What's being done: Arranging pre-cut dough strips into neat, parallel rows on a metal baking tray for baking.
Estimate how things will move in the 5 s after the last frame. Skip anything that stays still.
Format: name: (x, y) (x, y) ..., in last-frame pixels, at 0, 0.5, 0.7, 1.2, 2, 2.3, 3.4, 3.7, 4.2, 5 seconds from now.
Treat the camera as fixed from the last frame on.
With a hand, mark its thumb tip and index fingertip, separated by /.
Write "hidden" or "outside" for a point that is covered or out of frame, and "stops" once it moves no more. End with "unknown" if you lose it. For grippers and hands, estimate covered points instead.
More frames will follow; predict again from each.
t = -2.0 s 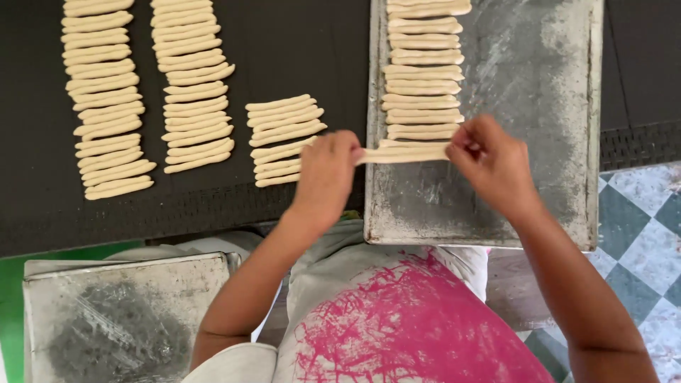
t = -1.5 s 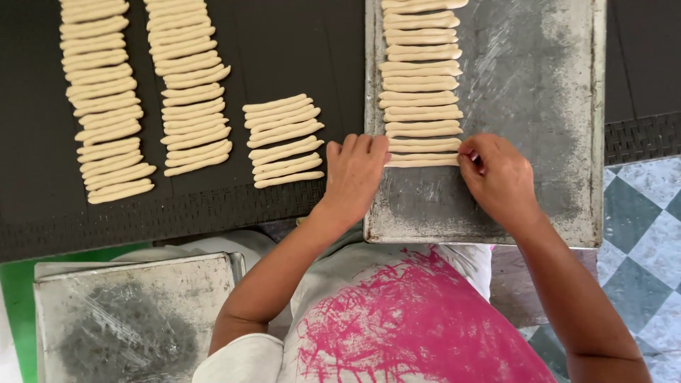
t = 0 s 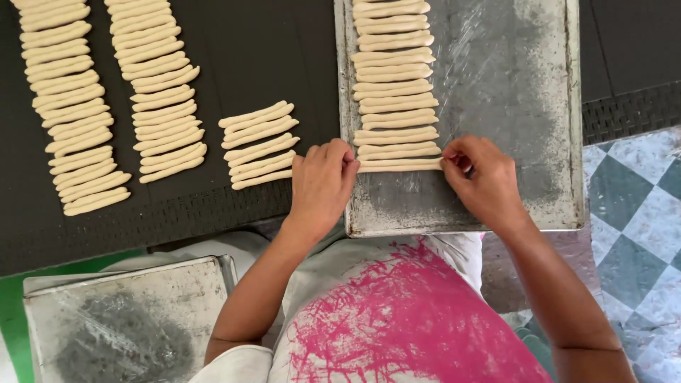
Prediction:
pair of dough strips: (256, 116) (256, 116) (256, 116) (253, 115) (301, 119) (392, 187) stops
pair of dough strips: (261, 131) (261, 131) (261, 131) (261, 131) (261, 131) (261, 131) (251, 131) (252, 130) (397, 202) (395, 198)
left hand: (359, 167)/(348, 163) (362, 162)/(350, 162) (269, 128)/(267, 124) (222, 113)/(219, 116) (254, 118)/(245, 117) (345, 187)/(338, 182) (229, 138)/(218, 139) (224, 130)/(216, 134) (356, 202)/(352, 194) (225, 152)/(218, 151)
right hand: (445, 161)/(446, 156) (443, 158)/(447, 157) (381, 122)/(386, 124) (282, 103)/(288, 102) (367, 109)/(372, 108) (444, 178)/(447, 173) (287, 125)/(295, 117) (286, 121)/(297, 115) (441, 203)/(443, 193) (322, 139)/(327, 136)

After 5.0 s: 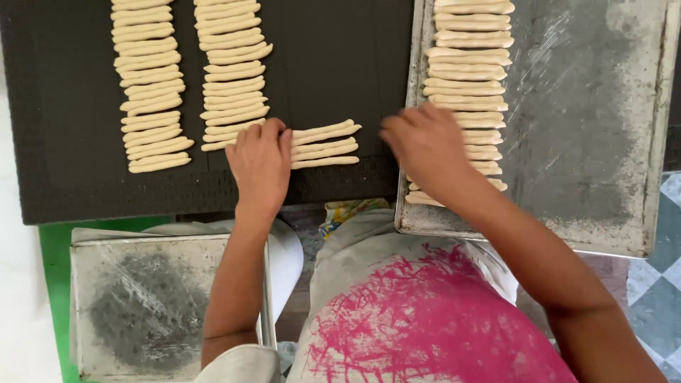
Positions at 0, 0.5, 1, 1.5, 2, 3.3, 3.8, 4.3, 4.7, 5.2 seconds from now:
pair of dough strips: (322, 132) (339, 120) (438, 155) (452, 160) (459, 159) (461, 213) stops
pair of dough strips: (323, 149) (323, 149) (323, 149) (323, 149) (323, 149) (323, 149) (323, 149) (326, 153) (325, 157) (491, 169)
left hand: (289, 130)/(282, 129) (301, 121)/(298, 122) (402, 142)/(397, 136) (419, 162)/(409, 157) (421, 160)/(421, 150) (369, 211)/(366, 210) (396, 237)/(394, 247) (296, 156)/(285, 155) (302, 155)/(292, 156) (447, 185)/(443, 178)
right hand: (387, 130)/(392, 128) (380, 121)/(390, 119) (478, 165)/(483, 157) (484, 164)/(489, 158) (492, 161)/(497, 156) (635, 209)/(652, 199) (665, 208)/(665, 197) (421, 153)/(421, 153) (350, 155)/(363, 147) (525, 164)/(541, 149)

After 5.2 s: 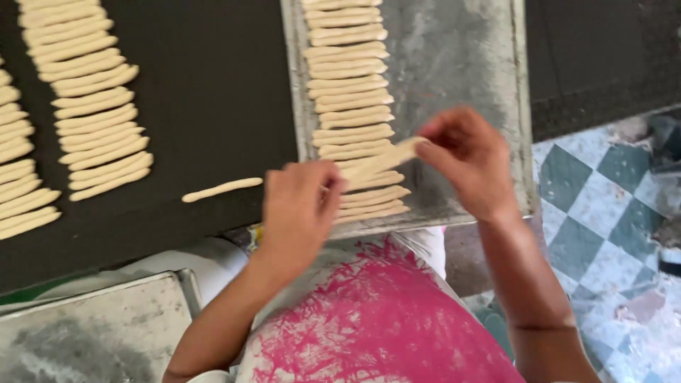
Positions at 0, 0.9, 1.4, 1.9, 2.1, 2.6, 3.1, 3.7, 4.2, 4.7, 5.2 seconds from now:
pair of dough strips: (380, 162) (461, 208) stops
pair of dough strips: (111, 182) (111, 182) (111, 182) (111, 182) (113, 173) (111, 175) (107, 163) (378, 140) (459, 187) (458, 189) (465, 186)
left hand: (343, 185)/(337, 179) (414, 201)/(421, 209) (143, 203)/(141, 195) (72, 192)/(61, 190) (82, 179)/(67, 184) (55, 185)/(50, 194) (45, 166)/(37, 177) (346, 142)/(347, 147) (420, 195)/(422, 195) (419, 200)/(420, 188) (65, 175)/(55, 177)
right hand: (412, 150)/(424, 133) (493, 203)/(496, 198) (316, 181)/(313, 175) (165, 161)/(177, 155) (151, 164)/(166, 150) (160, 166)/(165, 143) (152, 151)/(164, 145) (414, 133)/(424, 132) (495, 176)/(505, 173) (494, 176)/(499, 175) (200, 158)/(205, 155)

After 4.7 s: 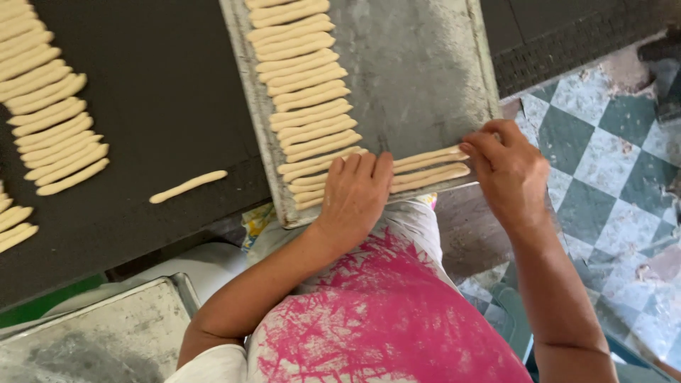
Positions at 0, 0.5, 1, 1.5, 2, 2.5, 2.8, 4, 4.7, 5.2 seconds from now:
pair of dough strips: (71, 173) (71, 173) (80, 165) (70, 173) (75, 145) (313, 89) (362, 77) (426, 144) (424, 143) (420, 144)
left hand: (386, 174)/(384, 163) (34, 192)/(26, 195) (45, 170)/(38, 182) (14, 190)/(9, 196) outside (285, 65)/(285, 68) (343, 49)/(348, 57) (366, 160)/(376, 166) (364, 150)/(375, 159) (27, 176)/(18, 180)
right hand: (462, 141)/(467, 139) (161, 159)/(167, 156) (117, 154)/(124, 144) (122, 157)/(124, 145) (127, 129)/(145, 127) (331, 104)/(327, 101) (360, 109)/(361, 92) (460, 127)/(464, 127) (462, 130)/(464, 127) (178, 147)/(179, 143)

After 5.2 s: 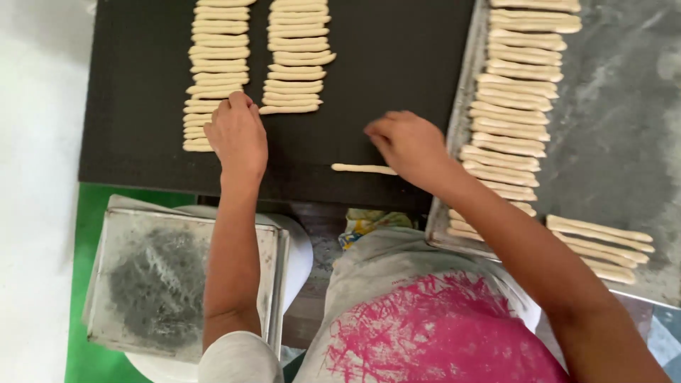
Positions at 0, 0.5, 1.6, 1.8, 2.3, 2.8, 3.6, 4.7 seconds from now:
bunch of three dough strips: (292, 102) (295, 101) (499, 112) (528, 121) (572, 130) (617, 160) (627, 217) (613, 218)
left hand: (258, 108)/(252, 109) (269, 98)/(261, 106) (456, 115)/(452, 116) (488, 142)/(487, 138) (532, 135)/(531, 146) (550, 146)/(545, 152) (571, 197)/(555, 198) (425, 165)/(435, 154)
right hand: (374, 136)/(375, 134) (315, 111)/(327, 97) (516, 91)/(519, 88) (540, 96)/(542, 91) (582, 111)/(582, 108) (643, 151)/(645, 148) (653, 211)/(653, 214) (525, 191)/(516, 191)

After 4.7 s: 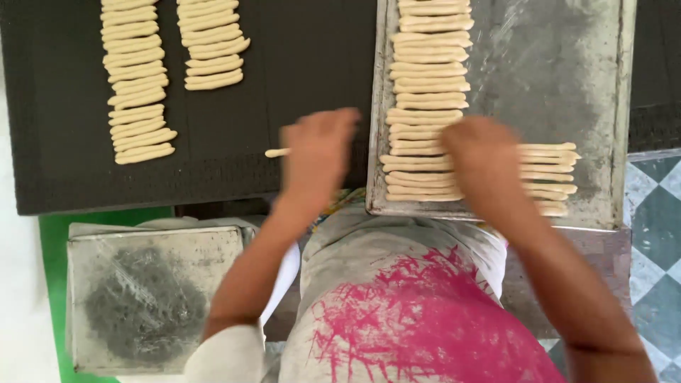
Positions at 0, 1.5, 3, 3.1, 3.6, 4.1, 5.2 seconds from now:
pair of dough strips: (214, 80) (214, 80) (513, 123) (518, 126) stops
pair of dough strips: (214, 65) (214, 65) (214, 65) (214, 65) (214, 65) (212, 69) (525, 108)
left hand: (345, 133)/(352, 121) (433, 133)/(447, 117) (450, 126)/(462, 118) (454, 122)/(468, 120) (455, 122)/(459, 110) (189, 64)/(181, 69) (471, 103)/(475, 105)
right hand: (449, 143)/(443, 145) (540, 120)/(536, 105) (563, 119)/(568, 117) (569, 123)/(572, 123) (548, 110)/(544, 98) (236, 65)/(245, 59) (573, 105)/(579, 104)

